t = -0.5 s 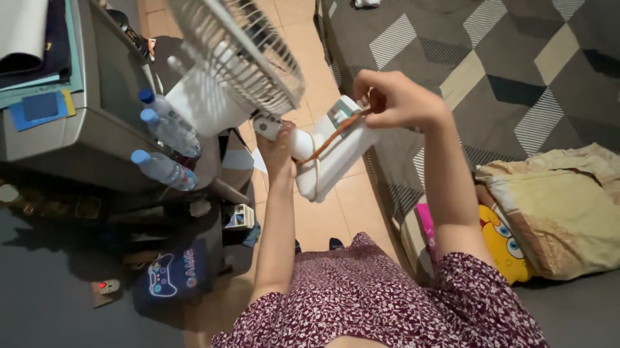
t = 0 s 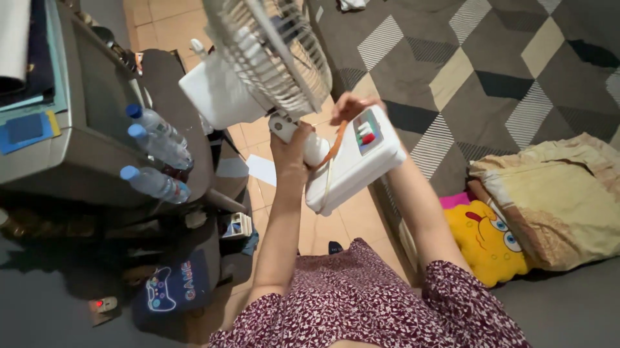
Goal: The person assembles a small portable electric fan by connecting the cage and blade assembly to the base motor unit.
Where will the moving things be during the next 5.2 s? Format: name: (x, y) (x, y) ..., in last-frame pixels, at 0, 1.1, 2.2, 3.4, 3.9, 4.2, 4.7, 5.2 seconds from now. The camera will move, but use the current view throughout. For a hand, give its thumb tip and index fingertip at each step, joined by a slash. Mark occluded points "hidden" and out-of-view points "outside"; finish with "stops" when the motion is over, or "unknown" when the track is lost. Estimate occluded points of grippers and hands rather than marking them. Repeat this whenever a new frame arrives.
white electric table fan: (286, 102) (237, 112) (212, 106) (268, 106) (228, 103) (199, 115) (231, 117) (260, 122)
orange and white power cord: (331, 153) (295, 151) (292, 132) (308, 153) (293, 134) (269, 140) (277, 154) (300, 183)
left hand: (307, 127)/(293, 117) (269, 132)/(253, 128) (258, 114)/(247, 114) (293, 135)/(279, 122) (267, 119)/(256, 116) (240, 125)/(233, 127) (260, 138)/(241, 130) (279, 145)/(268, 136)
right hand: (355, 114)/(344, 110) (324, 120)/(326, 108) (291, 185)/(281, 161) (325, 108)/(314, 95) (294, 174)/(291, 167) (287, 209)/(285, 199) (324, 120)/(319, 117) (317, 114)/(311, 110)

